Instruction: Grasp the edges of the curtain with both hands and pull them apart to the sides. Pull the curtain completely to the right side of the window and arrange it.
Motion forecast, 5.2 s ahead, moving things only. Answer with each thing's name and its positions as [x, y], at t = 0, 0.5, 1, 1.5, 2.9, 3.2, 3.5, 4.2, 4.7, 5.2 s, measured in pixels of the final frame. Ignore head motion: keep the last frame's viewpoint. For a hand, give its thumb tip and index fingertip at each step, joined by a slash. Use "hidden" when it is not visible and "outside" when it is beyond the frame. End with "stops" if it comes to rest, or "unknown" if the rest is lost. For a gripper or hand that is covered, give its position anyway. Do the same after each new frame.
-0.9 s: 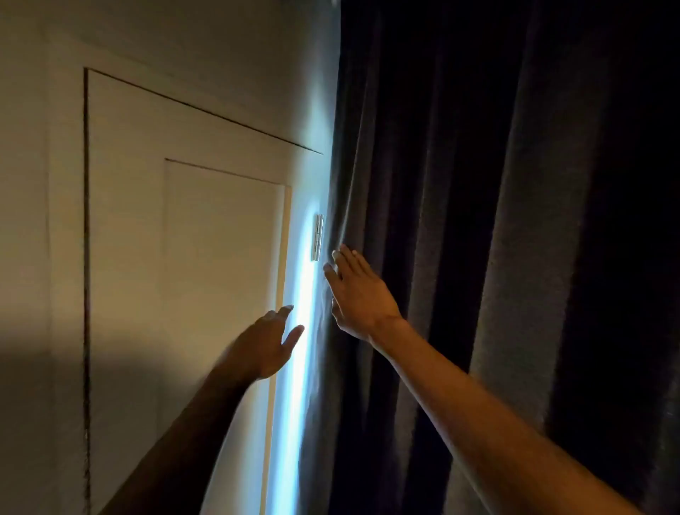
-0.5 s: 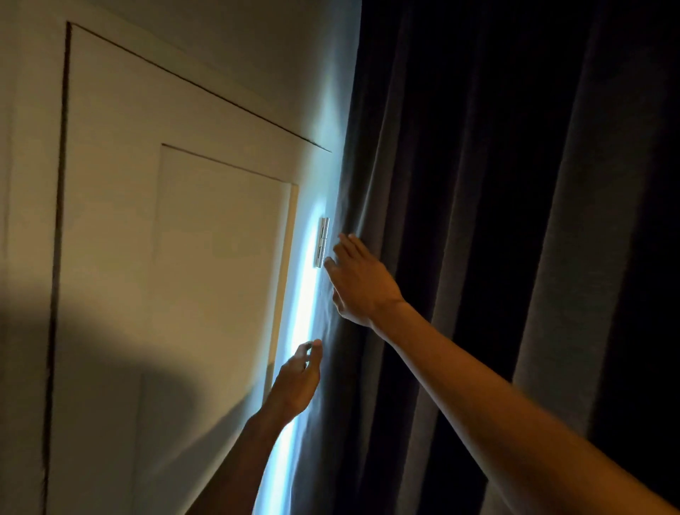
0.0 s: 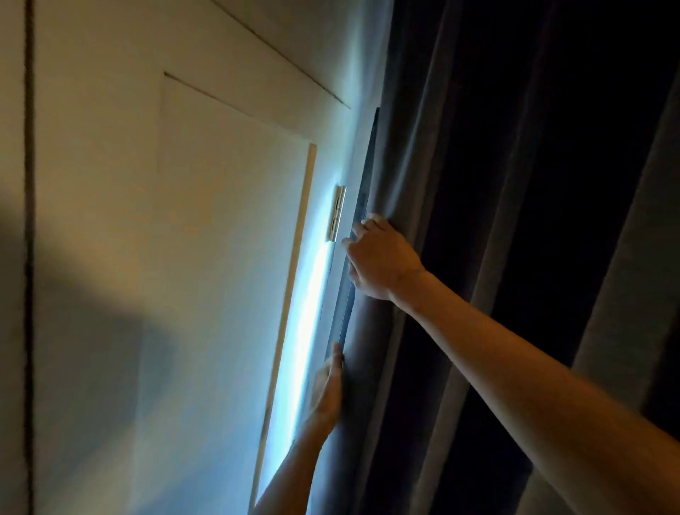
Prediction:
dark gray curtain: [510, 255] [534, 272] [587, 299] outside hidden hidden hidden hidden hidden hidden
left hand: [336, 339]/[358, 358] [362, 347]/[391, 365] [401, 368]/[427, 414] [626, 457]/[608, 450] unknown
right hand: [351, 263]/[353, 243] [373, 273]/[393, 276] [419, 282]/[446, 289] [663, 346]/outside unknown

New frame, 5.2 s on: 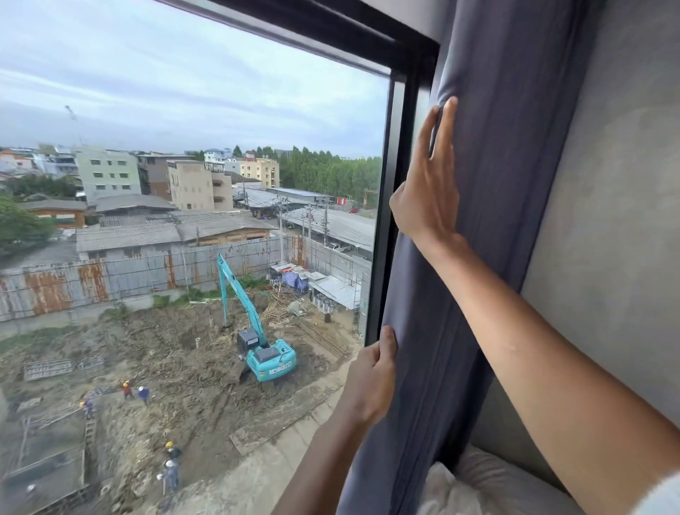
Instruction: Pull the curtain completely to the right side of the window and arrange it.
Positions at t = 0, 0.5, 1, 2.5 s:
dark gray curtain: [483, 234] [507, 203] [508, 190] [473, 161]
left hand: [395, 324]/[382, 362] [422, 293]/[428, 325] [430, 274]/[424, 306] [390, 250]/[392, 284]
right hand: [418, 185]/[438, 112] [442, 159]/[465, 88] [449, 159]/[471, 93] [429, 152]/[446, 92]

